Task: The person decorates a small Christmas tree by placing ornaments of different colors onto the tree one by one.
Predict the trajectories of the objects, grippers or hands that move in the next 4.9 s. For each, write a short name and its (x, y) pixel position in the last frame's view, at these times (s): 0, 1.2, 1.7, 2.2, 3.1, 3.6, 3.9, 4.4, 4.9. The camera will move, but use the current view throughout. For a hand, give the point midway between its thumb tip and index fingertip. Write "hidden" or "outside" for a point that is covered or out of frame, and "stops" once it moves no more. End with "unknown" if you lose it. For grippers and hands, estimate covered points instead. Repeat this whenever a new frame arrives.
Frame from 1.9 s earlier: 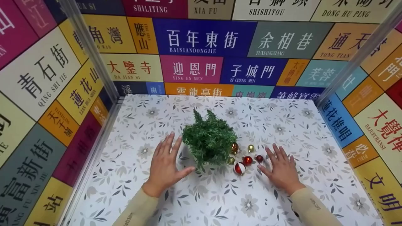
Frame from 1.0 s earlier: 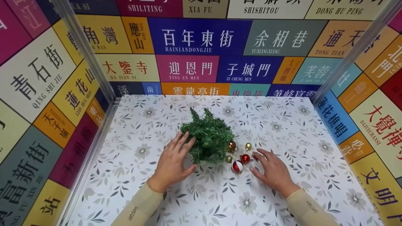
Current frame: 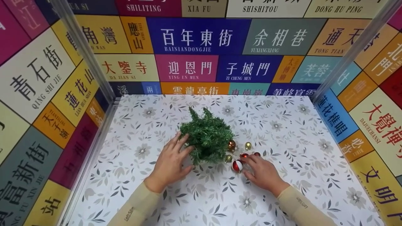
red and white striped ball ornament: (237, 166) (238, 166) (237, 166) (237, 166) (233, 167) (223, 169) (217, 168) (213, 167) (210, 166)
right hand: (246, 162) (241, 162) (240, 163) (240, 163) (237, 164) (227, 166) (221, 165) (217, 165) (215, 164)

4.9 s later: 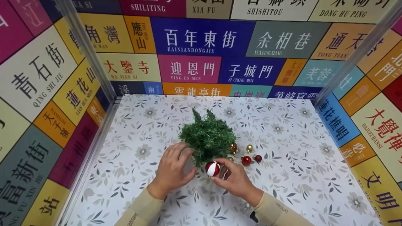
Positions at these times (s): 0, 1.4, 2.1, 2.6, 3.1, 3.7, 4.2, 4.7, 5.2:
red and white striped ball ornament: (212, 168) (214, 170) (198, 188) (197, 186) (197, 184) (197, 175) stops
left hand: (199, 156) (211, 179) (206, 175) (203, 173) (202, 172) (197, 167) (198, 163) stops
right hand: (217, 167) (218, 169) (216, 176) (206, 174) (204, 173) (204, 169) (204, 165) stops

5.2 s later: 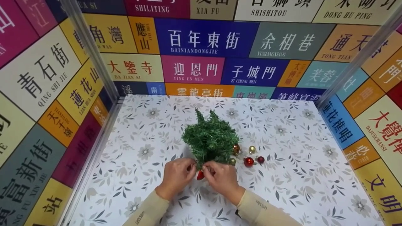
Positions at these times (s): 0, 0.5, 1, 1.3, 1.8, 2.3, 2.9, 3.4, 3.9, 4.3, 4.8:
red and white striped ball ornament: (200, 175) (197, 175) (201, 172) (202, 172) (203, 173) (203, 175) (203, 181) (205, 183) (204, 177) stops
left hand: (199, 162) (199, 161) (199, 159) (199, 159) (199, 159) (198, 160) (200, 163) (199, 158) (202, 155) stops
right hand: (208, 163) (207, 164) (209, 160) (209, 159) (209, 158) (209, 158) (208, 163) (212, 168) (232, 172) (250, 166) (266, 157)

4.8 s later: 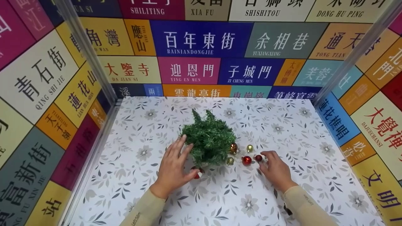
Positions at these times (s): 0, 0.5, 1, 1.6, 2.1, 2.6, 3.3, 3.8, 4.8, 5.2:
small dark red ball ornament: (258, 158) (258, 158) (258, 158) (258, 158) (258, 157) (258, 157) (259, 157) (258, 157) (256, 156) (240, 163)
left hand: (199, 154) (199, 154) (201, 155) (197, 154) (193, 152) (191, 150) (190, 149) (190, 149) (192, 150) (195, 151)
right hand: (264, 156) (261, 155) (261, 155) (261, 155) (262, 154) (262, 155) (262, 155) (262, 155) (259, 154) (244, 161)

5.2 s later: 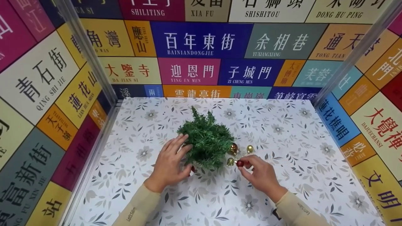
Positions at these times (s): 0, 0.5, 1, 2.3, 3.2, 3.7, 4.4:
small dark red ball ornament: (240, 163) (227, 168) (221, 171) hidden hidden (215, 178) hidden
left hand: (195, 152) (202, 162) (212, 173) (211, 169) (214, 168) (212, 167) (214, 162)
right hand: (244, 161) (231, 166) (225, 169) (222, 171) (217, 170) (219, 170) (218, 165)

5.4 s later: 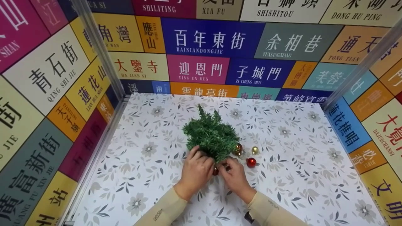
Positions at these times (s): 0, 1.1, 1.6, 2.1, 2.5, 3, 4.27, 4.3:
left hand: (216, 159) (212, 159) (213, 161) (214, 160) (212, 155) (208, 151) stops
right hand: (223, 162) (221, 165) (219, 166) (220, 164) (223, 165) (234, 167) (254, 158) (254, 158)

